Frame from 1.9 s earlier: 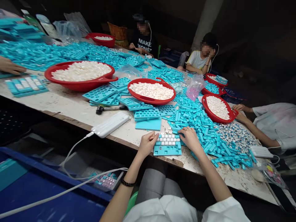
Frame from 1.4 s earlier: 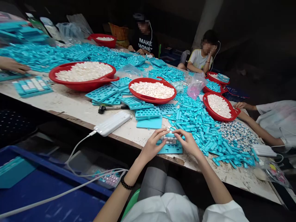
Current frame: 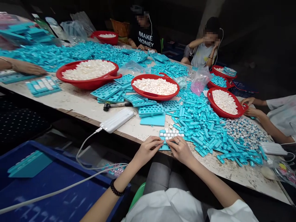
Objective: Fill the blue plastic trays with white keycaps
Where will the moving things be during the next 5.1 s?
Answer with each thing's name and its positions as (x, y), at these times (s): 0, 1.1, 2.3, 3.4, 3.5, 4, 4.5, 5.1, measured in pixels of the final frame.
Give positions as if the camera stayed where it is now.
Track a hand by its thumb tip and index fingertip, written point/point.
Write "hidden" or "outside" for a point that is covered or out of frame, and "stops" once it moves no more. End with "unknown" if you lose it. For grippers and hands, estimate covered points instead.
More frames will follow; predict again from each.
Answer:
small key switch: hidden (221, 138) (183, 144) hidden hidden hidden hidden hidden
left hand: (161, 144)/(165, 143) (162, 148)/(168, 140) (163, 148)/(170, 141) (163, 149)/(169, 141) (163, 149)/(169, 141) (163, 149)/(169, 141) (164, 150)/(170, 142) (169, 184)/(176, 180)
right hand: (169, 144)/(164, 142) (216, 135)/(212, 132) (181, 143)/(183, 140) (174, 145)/(170, 143) stops

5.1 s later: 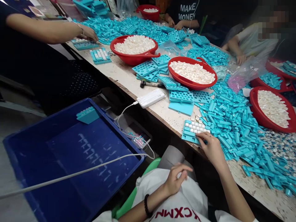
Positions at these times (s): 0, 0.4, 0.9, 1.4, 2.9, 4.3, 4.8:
white keycap: hidden hidden hidden hidden (201, 124) (198, 132) (197, 132)
left hand: (185, 170)/(191, 169) (161, 155)/(160, 146) (136, 142)/(127, 132) (162, 166)/(157, 181) (192, 132)/(194, 130) (191, 133)/(196, 129) (189, 136)/(199, 133)
right hand: (199, 137)/(194, 136) (199, 137)/(195, 136) (199, 137)/(195, 136) (205, 129)/(201, 126) (203, 123)/(201, 122) (198, 133)/(196, 132) (196, 134)/(193, 133)

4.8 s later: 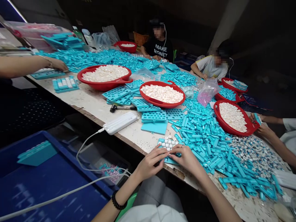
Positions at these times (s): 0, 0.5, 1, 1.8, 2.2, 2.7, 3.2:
left hand: (162, 159)/(171, 154) (167, 167)/(171, 154) (165, 163)/(170, 155) stops

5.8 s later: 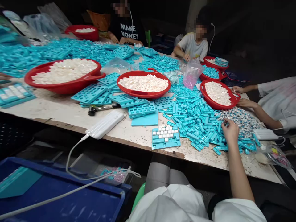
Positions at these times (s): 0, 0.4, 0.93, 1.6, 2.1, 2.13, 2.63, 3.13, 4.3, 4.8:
small key switch: (225, 123) (225, 125) (225, 124) (187, 135) (170, 140) (170, 140) (169, 140) (170, 139) hidden hidden
right hand: (224, 124)/(223, 119) (223, 124)/(222, 119) (223, 123)/(224, 118) (190, 136)/(186, 132) (171, 143)/(168, 142) (171, 143)/(168, 142) (169, 141)/(167, 141) (171, 140)/(170, 140) unknown

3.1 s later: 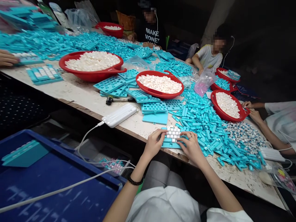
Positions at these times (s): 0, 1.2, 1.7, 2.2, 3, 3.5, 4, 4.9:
white keycap: hidden hidden (173, 125) (173, 120) (178, 138) (177, 141) hidden hidden
left hand: (164, 133)/(168, 132) (173, 126)/(180, 126) (172, 126)/(176, 128) (175, 121)/(178, 120) (179, 135)/(180, 134) (175, 146)/(180, 140) (175, 149)/(182, 140) (172, 148)/(179, 140)

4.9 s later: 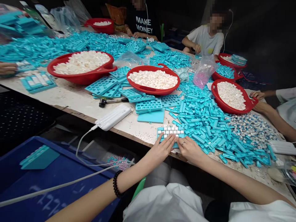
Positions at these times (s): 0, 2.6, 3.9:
small key switch: hidden (235, 134) (179, 142)
right hand: (179, 145)/(174, 142) (231, 133)/(233, 132) (180, 142)/(177, 141)

